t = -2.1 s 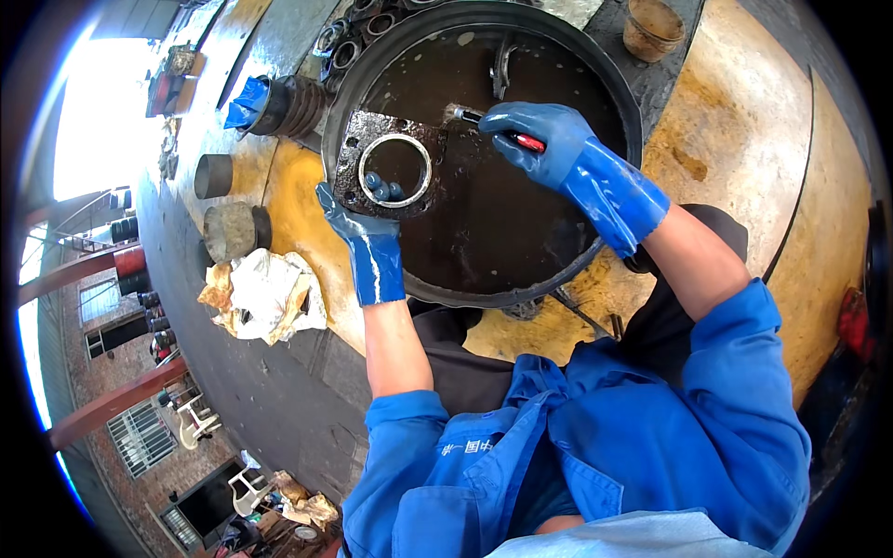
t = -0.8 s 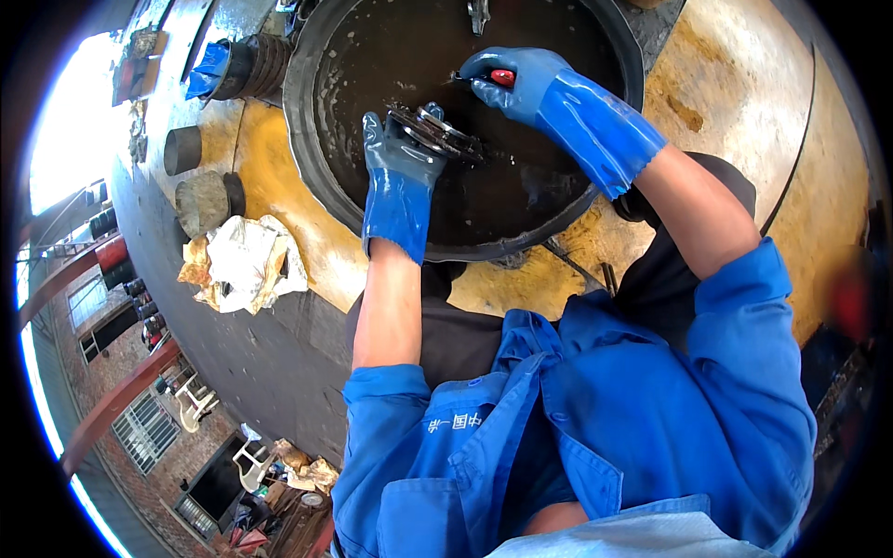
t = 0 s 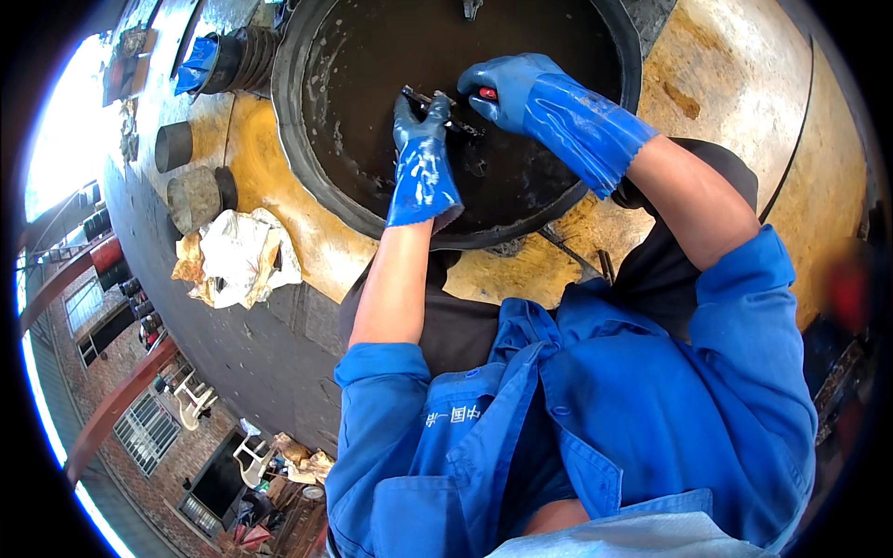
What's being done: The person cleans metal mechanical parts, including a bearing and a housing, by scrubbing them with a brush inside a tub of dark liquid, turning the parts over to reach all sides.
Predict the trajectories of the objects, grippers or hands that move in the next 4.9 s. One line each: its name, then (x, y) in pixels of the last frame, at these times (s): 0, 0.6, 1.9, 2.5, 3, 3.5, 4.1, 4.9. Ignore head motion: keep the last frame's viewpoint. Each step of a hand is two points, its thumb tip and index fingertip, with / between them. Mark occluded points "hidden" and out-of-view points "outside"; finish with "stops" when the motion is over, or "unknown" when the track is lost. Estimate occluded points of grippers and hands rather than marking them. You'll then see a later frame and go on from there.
square metal bearing housing: (441, 113) (442, 111) (440, 119) (437, 108) (445, 125) (435, 131) (437, 120) (435, 143)
red-handled brush: (481, 95) (480, 79) (491, 104) (498, 116) (493, 118) (486, 114) (489, 109) (477, 165)
left hand: (441, 96)/(408, 90) (448, 108)/(431, 76) (442, 135)/(407, 92) (432, 132)/(428, 84) (432, 132)/(434, 97) (444, 150)/(424, 129) (460, 131)/(439, 146) (421, 120)/(420, 134)
right hand: (482, 105)/(471, 89) (478, 90)/(470, 76) (493, 101)/(481, 98) (502, 127)/(494, 119) (498, 129)/(490, 120) (501, 122)/(493, 114) (496, 122)/(488, 113) (500, 218)/(488, 207)

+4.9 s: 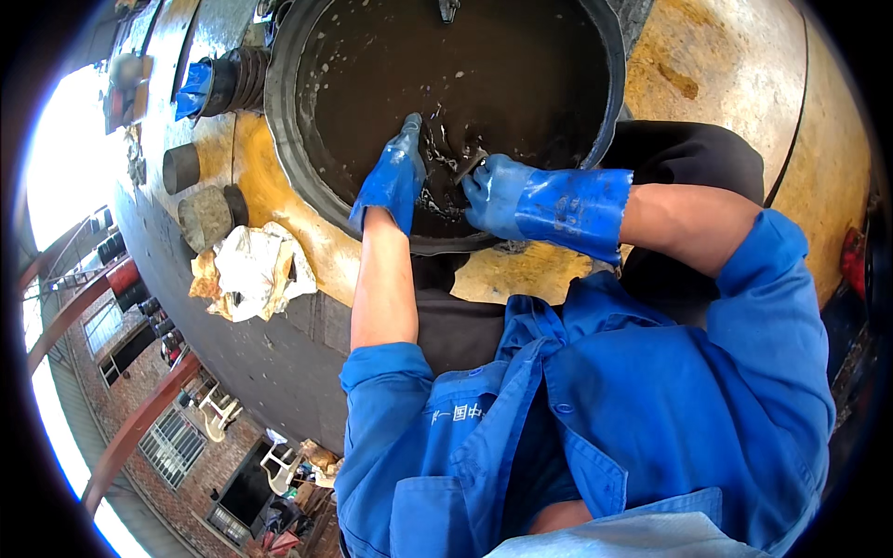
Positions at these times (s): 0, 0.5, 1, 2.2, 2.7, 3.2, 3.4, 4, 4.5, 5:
square metal bearing housing: (431, 145) (427, 137) (436, 137) (456, 112) (455, 109) (411, 97) (400, 95) (369, 100) (368, 103) (388, 101)
red-handled brush: (472, 165) (466, 125) (493, 111) (479, 128) (492, 104) (457, 27) (456, 33) (466, 70) (445, 83) (448, 110)
left hand: (414, 124)/(416, 138) (422, 123)/(425, 139) (410, 112)/(433, 116) (470, 117)/(462, 121) (463, 123)/(439, 102) (399, 100)/(384, 90) (381, 101)/(376, 95) (343, 109)/(355, 106) (358, 108)/(347, 104) (398, 104)/(370, 89)
right hand: (499, 215)/(487, 205) (495, 137)/(464, 129) (494, 127)/(488, 119) (491, 140)/(483, 127) (485, 120)/(486, 112) (477, 1)/(477, 3) (476, 6)/(473, 5) (465, 51)/(463, 52) (449, 70)/(439, 64) (462, 123)/(443, 113)

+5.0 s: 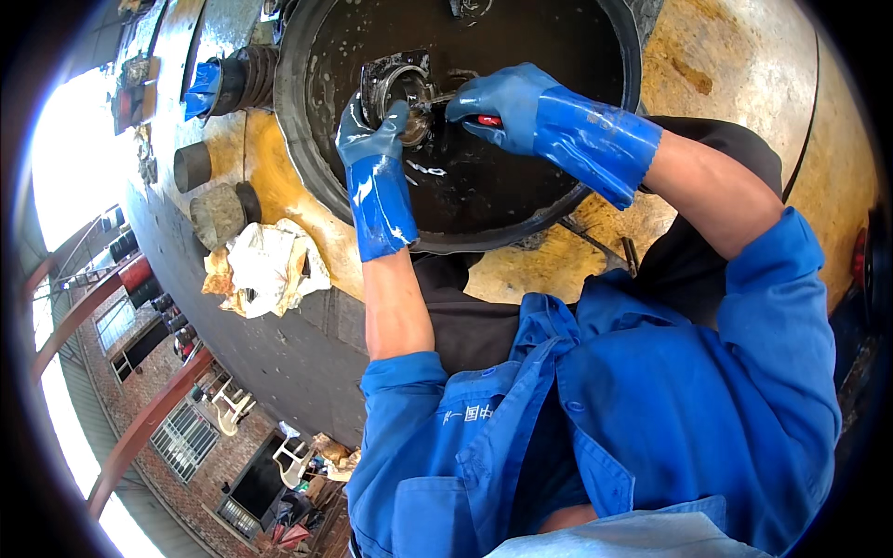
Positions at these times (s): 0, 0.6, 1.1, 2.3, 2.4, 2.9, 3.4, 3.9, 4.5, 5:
square metal bearing housing: (399, 99) (408, 97) (420, 95) (378, 97) (379, 95) (367, 95) (367, 95) (366, 99) (375, 102) outside
red-handled brush: (460, 107) (453, 100) (462, 89) (485, 91) (486, 92) (488, 96) (489, 96) (488, 100) (487, 104) (473, 94)
left hand: (410, 103)/(380, 87) (416, 108)/(388, 89) (431, 108)/(397, 81) (363, 112)/(346, 100) (361, 113)/(350, 105) (339, 113)/(347, 117) (344, 114)/(347, 120) (348, 114)/(329, 99) (358, 121)/(340, 102) outside
right hand: (475, 121)/(456, 111) (471, 116)/(446, 106) (461, 87)/(458, 78) (479, 84)/(480, 79) (478, 84)/(480, 78) (484, 95)/(482, 85) (485, 94)/(483, 84) (482, 99)/(481, 90) (486, 111)/(487, 105) (482, 106)/(482, 103)

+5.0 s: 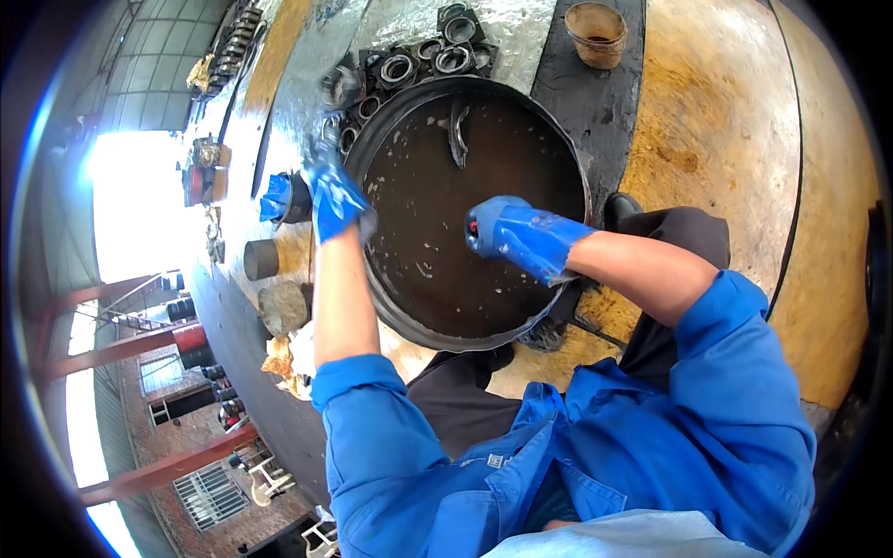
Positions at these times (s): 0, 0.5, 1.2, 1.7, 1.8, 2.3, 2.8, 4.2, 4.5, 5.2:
square metal bearing housing: (458, 135) (447, 134) (457, 189) (454, 267) (454, 269) (456, 252) (440, 255) (462, 246) (446, 245) (454, 259)
red-handled brush: (473, 230) hidden hidden (482, 260) (476, 263) (478, 256) (481, 228) (481, 222) (466, 249) (491, 292)
left hand: (344, 143)/(329, 137) (459, 138)/(429, 133) (458, 188)/(460, 192) (440, 260)/(458, 271) (445, 257)/(464, 274) (459, 257)/(465, 259) (440, 250)/(438, 251) (448, 244)/(462, 237) (438, 250)/(456, 244) (441, 275)/(439, 254)
right hand: (478, 239)/(481, 236) (501, 288)/(494, 280) (513, 292)/(513, 289) (506, 286)/(496, 282) (501, 284)/(490, 281) (494, 267)/(478, 259) (471, 245)/(474, 243) (482, 229)/(474, 224) (472, 252)/(460, 248) (500, 295)/(483, 297)

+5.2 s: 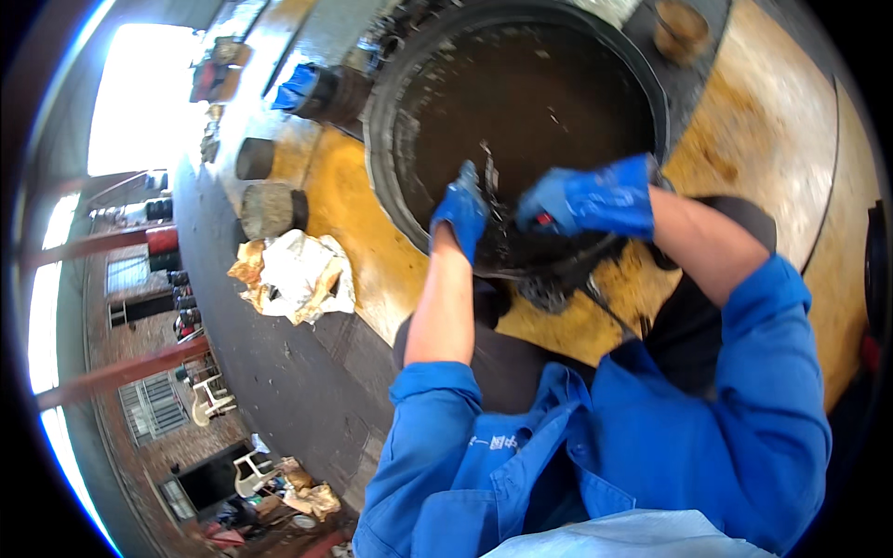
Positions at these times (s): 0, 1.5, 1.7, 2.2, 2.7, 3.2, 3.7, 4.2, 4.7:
square metal bearing housing: (490, 181) (491, 174) (488, 172) (486, 175) (499, 170) (498, 164) (520, 147) (498, 146) (497, 164)
red-handled brush: (536, 220) (554, 167) (543, 150) (539, 178) (536, 165) (541, 160) (556, 155) (582, 156) (555, 170)
left hand: (470, 195)/(473, 172) (475, 169)/(490, 184) (482, 164)/(489, 187) (475, 171)/(483, 188) (484, 156)/(491, 174) (494, 156)/(497, 162) (536, 169)/(520, 161) (498, 156)/(505, 148) (489, 163)/(492, 147)
right hand: (546, 227)/(525, 224) (555, 176)/(553, 171) (532, 164)/(532, 168) (538, 189)/(533, 182) (551, 191)/(533, 182) (548, 174)/(540, 165) (559, 153)/(556, 147) (583, 147)/(581, 133) (559, 179)/(546, 165)

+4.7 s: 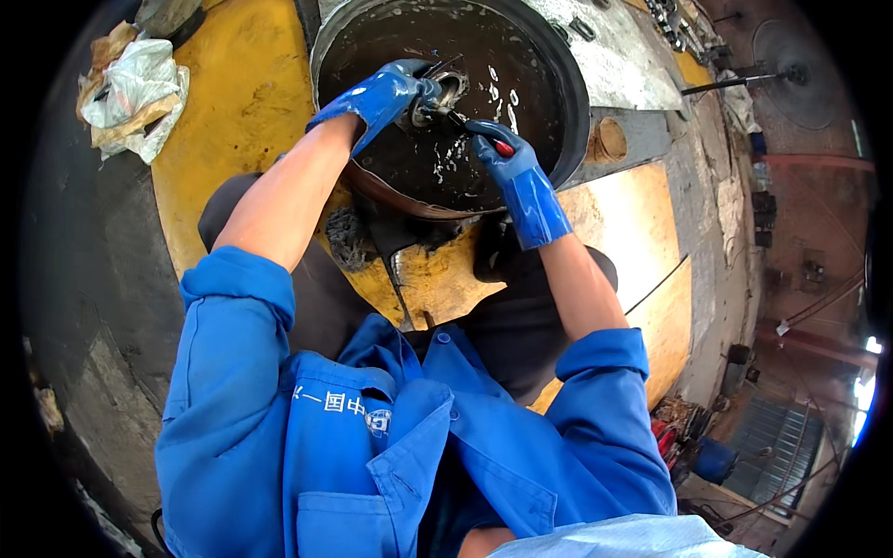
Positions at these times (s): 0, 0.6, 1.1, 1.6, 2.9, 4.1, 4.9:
square metal bearing housing: (437, 92) (426, 105) (426, 91) (414, 78) (438, 94) (417, 91) (415, 102)
left hand: (437, 85)/(443, 79) (428, 90)/(429, 92) (423, 84)/(423, 75) (409, 65)/(406, 61) (435, 91)/(440, 78) (409, 78)/(409, 69) (389, 91)/(396, 87)
right hand: (471, 138)/(468, 123) (465, 135)/(459, 120) (480, 112)/(473, 105) (483, 124)/(479, 110) (458, 139)/(452, 125) (489, 130)/(484, 118) (477, 127)/(474, 115)

